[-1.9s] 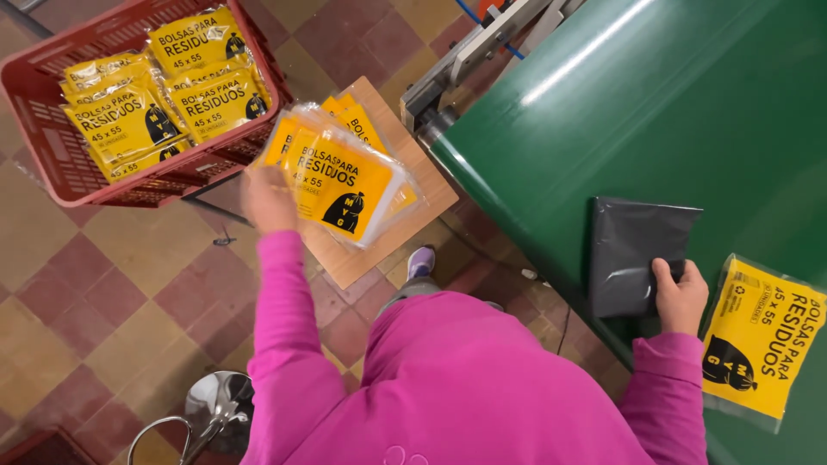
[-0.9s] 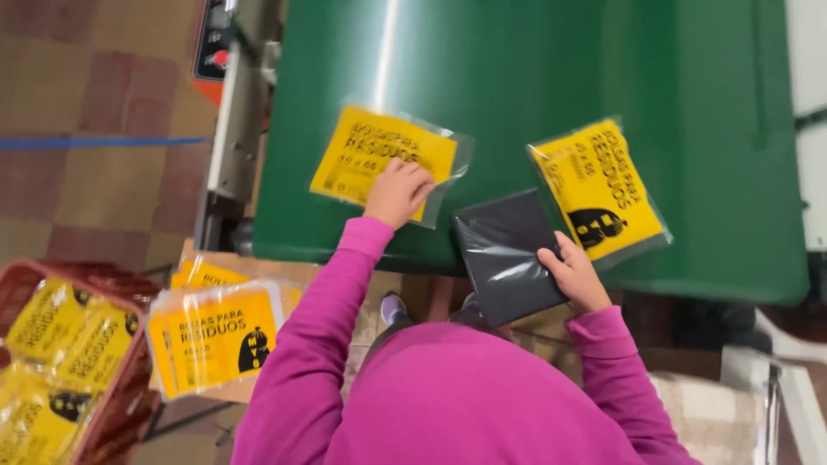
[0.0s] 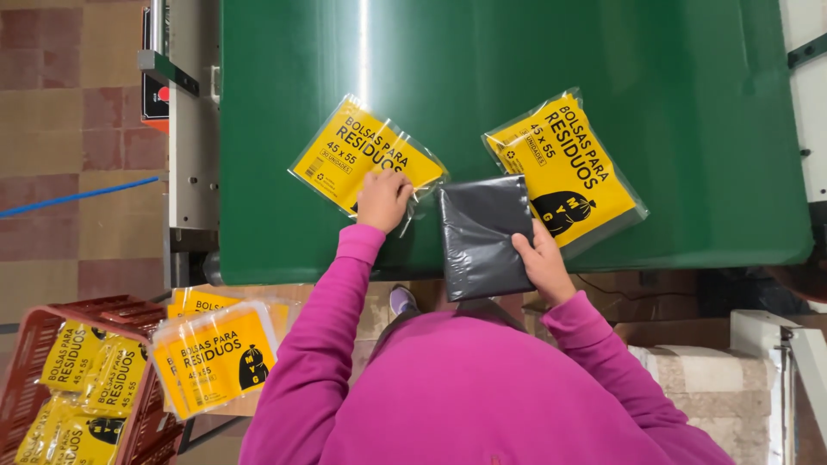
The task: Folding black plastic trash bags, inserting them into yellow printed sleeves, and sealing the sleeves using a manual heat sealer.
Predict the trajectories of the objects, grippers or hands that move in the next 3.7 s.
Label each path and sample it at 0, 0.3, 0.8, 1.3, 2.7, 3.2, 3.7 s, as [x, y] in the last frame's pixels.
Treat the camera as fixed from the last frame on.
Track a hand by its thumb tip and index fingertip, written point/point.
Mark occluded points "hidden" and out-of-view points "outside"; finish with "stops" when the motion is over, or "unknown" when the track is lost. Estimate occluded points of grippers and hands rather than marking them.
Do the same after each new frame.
folded black trash bag bundle: [487, 238] [451, 257] [433, 255] [427, 243] hidden hidden hidden
yellow printed sleeve: [367, 163] [371, 161] [361, 159] [363, 160] [565, 170] [558, 174] [602, 288]
yellow printed sleeve: [565, 174] [565, 174] [565, 174] [565, 174] [565, 174] [587, 206] [632, 272]
left hand: [410, 190]/[407, 190] [437, 204]/[417, 187] [422, 194]/[414, 183] [358, 225]/[345, 224] [596, 210]/[589, 172] [592, 238]/[596, 197] [532, 229]/[515, 172]
right hand: [513, 235]/[508, 218] [474, 249]/[469, 232] [443, 236]/[448, 218] [435, 176]/[439, 174] [631, 195]/[629, 199] [623, 205]/[621, 213] [676, 218]/[690, 214]

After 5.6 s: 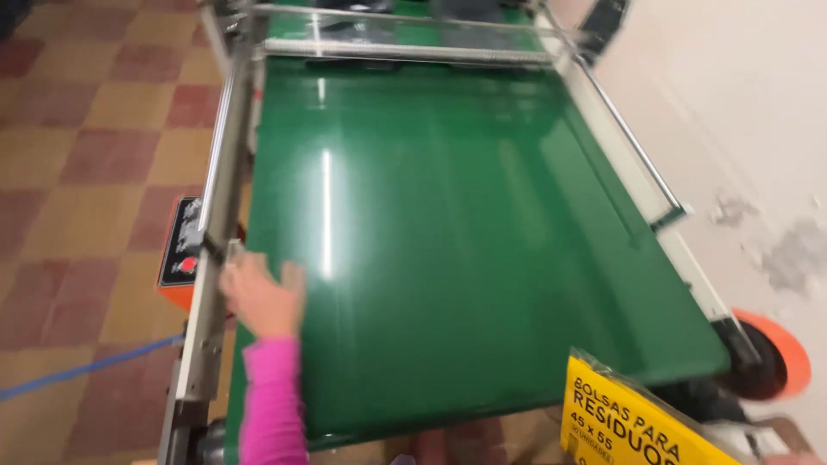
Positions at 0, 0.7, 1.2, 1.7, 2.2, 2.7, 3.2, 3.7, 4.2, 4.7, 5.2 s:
left hand: [300, 276]/[262, 265] outside outside outside outside outside outside outside outside outside outside

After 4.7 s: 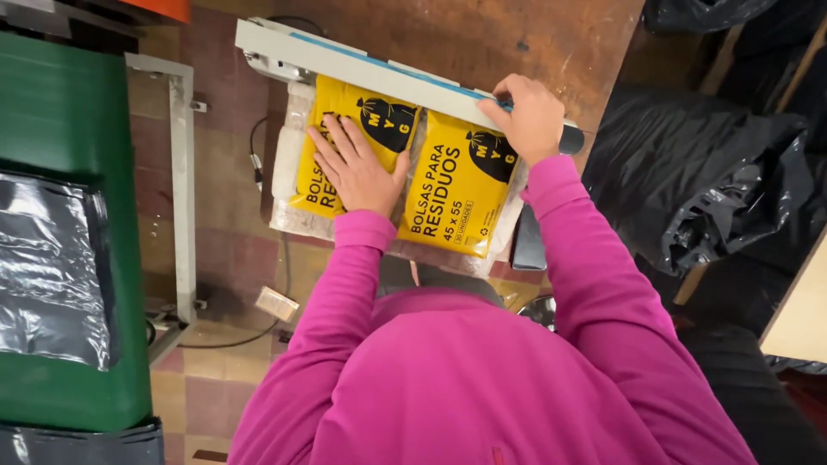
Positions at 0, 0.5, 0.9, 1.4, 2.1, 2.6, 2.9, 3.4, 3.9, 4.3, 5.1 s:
yellow printed sleeve: [355, 149] [359, 146] [360, 149] [350, 152] [350, 152] [350, 152] [352, 154] [360, 146] [378, 156] [363, 190] outside
yellow printed sleeve: [461, 185] [461, 185] [461, 185] [450, 171] [454, 176] [458, 184] [458, 184] [458, 184] [465, 179] [464, 174] [256, 457]
white heat sealer lever with black grip: [408, 88] [421, 85] [418, 87] [424, 84] [428, 87] [414, 87] [411, 84] [411, 77] [440, 64] [440, 64] hidden
left hand: [405, 150]/[343, 116] [394, 158]/[327, 137] [399, 179]/[338, 159] [506, 187]/[465, 146] [486, 214]/[431, 174] [439, 217]/[412, 185] [355, 157]/[302, 130] [355, 153]/[302, 119] [357, 166]/[328, 155] [351, 220]/[329, 211] outside
right hand: [481, 101]/[500, 97] [483, 100]/[501, 97] [485, 100]/[502, 98] [483, 93]/[499, 89] [485, 98]/[500, 95] [481, 99]/[499, 97] [479, 105]/[497, 102] [480, 97]/[498, 95] [512, 174]/[517, 170] [489, 186]/[489, 171] outside

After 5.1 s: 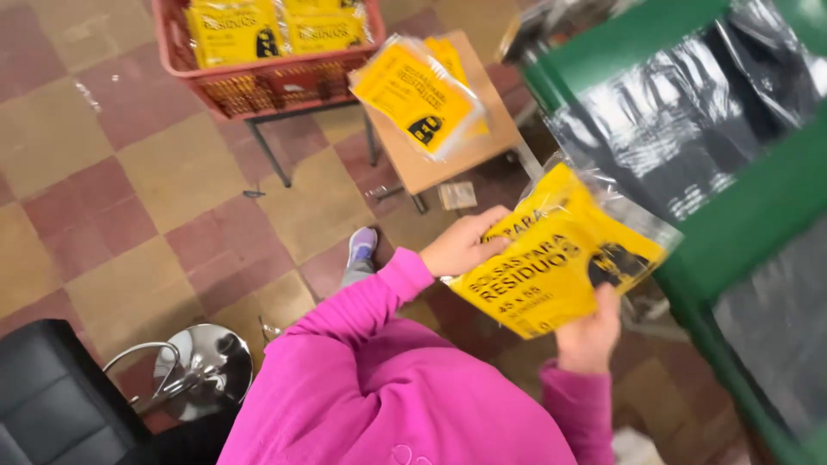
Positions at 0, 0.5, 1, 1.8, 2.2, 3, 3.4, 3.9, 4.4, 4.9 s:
yellow printed sleeve: [532, 220] [307, 72] hidden hidden hidden hidden hidden hidden hidden hidden
yellow printed sleeve: [558, 262] [375, 120] [240, 33] stops
stack of glossy black trash bags: [685, 114] [685, 114] [685, 114] [696, 133] [694, 116] [730, 89] [712, 108] [694, 127] [679, 128] [697, 118]
left hand: [504, 237]/[511, 222] [297, 90]/[289, 82] outside [626, 146]/[633, 140] [736, 100]/[745, 92] [754, 77]/[770, 73] [699, 128]/[750, 85] [642, 150]/[666, 144] [657, 144]/[656, 138] [681, 172]/[688, 170]
right hand: [613, 291]/[605, 255] [368, 60]/[369, 58] [417, 127]/[415, 127] [637, 256]/[625, 251] [618, 239]/[609, 241] [626, 227]/[608, 223] [627, 224]/[621, 221] [624, 225]/[629, 220] [632, 223]/[642, 222] [662, 202]/[673, 200]

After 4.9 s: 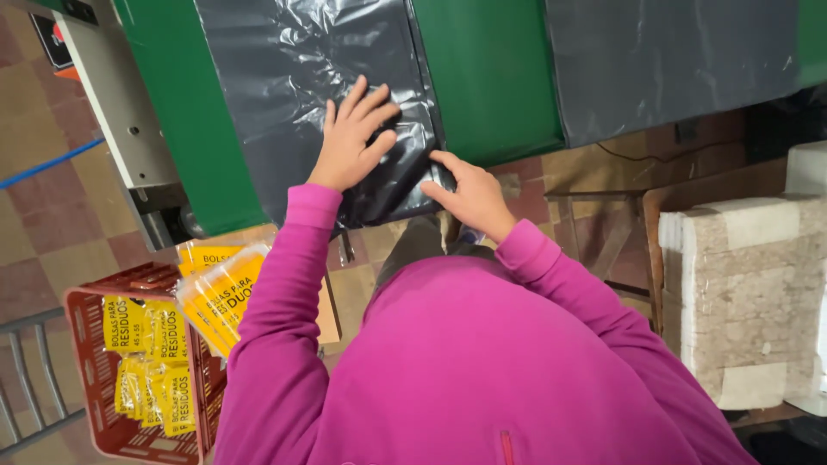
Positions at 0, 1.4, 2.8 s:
stack of glossy black trash bags: [323, 97] [283, 36] [329, 108]
left hand: [394, 137]/[395, 111] [153, 55]/[240, 72] [239, 83]/[239, 67]
right hand: [425, 186]/[430, 151] [403, 67]/[367, 78] [441, 178]/[427, 181]

